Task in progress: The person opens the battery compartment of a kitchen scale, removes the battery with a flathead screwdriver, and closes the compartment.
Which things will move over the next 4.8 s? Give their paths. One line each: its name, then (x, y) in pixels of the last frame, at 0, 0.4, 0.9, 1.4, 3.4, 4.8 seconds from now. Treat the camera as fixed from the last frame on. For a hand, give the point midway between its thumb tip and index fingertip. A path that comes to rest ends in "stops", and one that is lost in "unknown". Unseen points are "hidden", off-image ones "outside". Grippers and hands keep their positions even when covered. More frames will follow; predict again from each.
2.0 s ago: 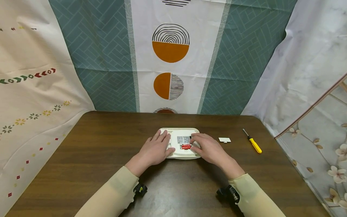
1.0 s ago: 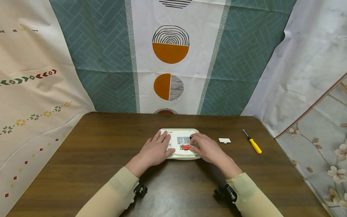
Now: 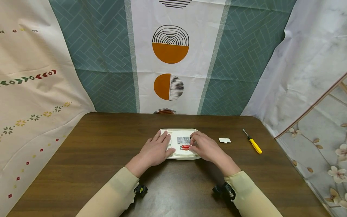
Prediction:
red battery: (186, 146) (186, 146) (187, 146) (187, 145) (228, 143) (233, 150)
right hand: (190, 148) (190, 148) (191, 148) (191, 148) (232, 148) (236, 156)

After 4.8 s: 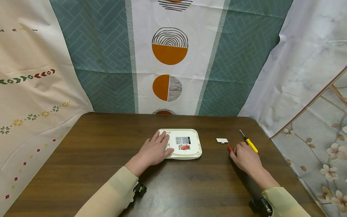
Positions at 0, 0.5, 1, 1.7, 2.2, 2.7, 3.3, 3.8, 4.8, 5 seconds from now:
right hand: (233, 156) (232, 156) (231, 151) (219, 142) (206, 141) (197, 143) (189, 148) stops

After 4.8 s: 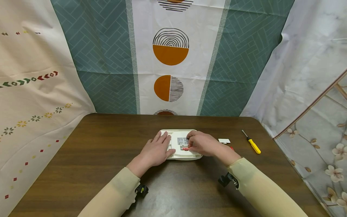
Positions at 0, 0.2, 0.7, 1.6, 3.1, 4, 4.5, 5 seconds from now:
red battery: (186, 149) (186, 149) (187, 147) (202, 145) (227, 148) (227, 152) stops
right hand: (190, 151) (190, 151) (190, 150) (204, 148) (230, 154) (231, 158) stops

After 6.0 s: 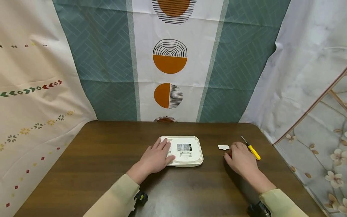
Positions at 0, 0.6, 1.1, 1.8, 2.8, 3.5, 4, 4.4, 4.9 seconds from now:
right hand: (228, 157) (227, 141) (226, 143) (224, 147) stops

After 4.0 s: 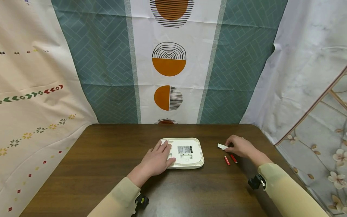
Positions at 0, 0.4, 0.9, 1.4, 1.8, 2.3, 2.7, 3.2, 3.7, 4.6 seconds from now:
white battery cover: (223, 147) (223, 147) (223, 145) (220, 143) (213, 143) (205, 145) (199, 148) (194, 150) (189, 153) (186, 156)
right hand: (225, 150) (225, 151) (226, 149) (223, 146) (216, 146) (207, 147) (202, 150) (197, 152) (192, 155) (190, 159)

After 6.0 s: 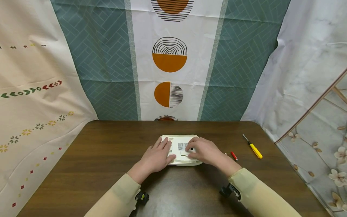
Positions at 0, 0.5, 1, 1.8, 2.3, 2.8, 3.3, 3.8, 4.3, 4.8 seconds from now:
left hand: (171, 149) (171, 150) (171, 150) (171, 150) (173, 151) (174, 156) (172, 158) (172, 159) (173, 158) (174, 156)
right hand: (186, 156) (186, 149) (187, 149) (187, 149) (191, 152) (195, 156) (195, 157) (195, 157) (195, 154) (195, 149)

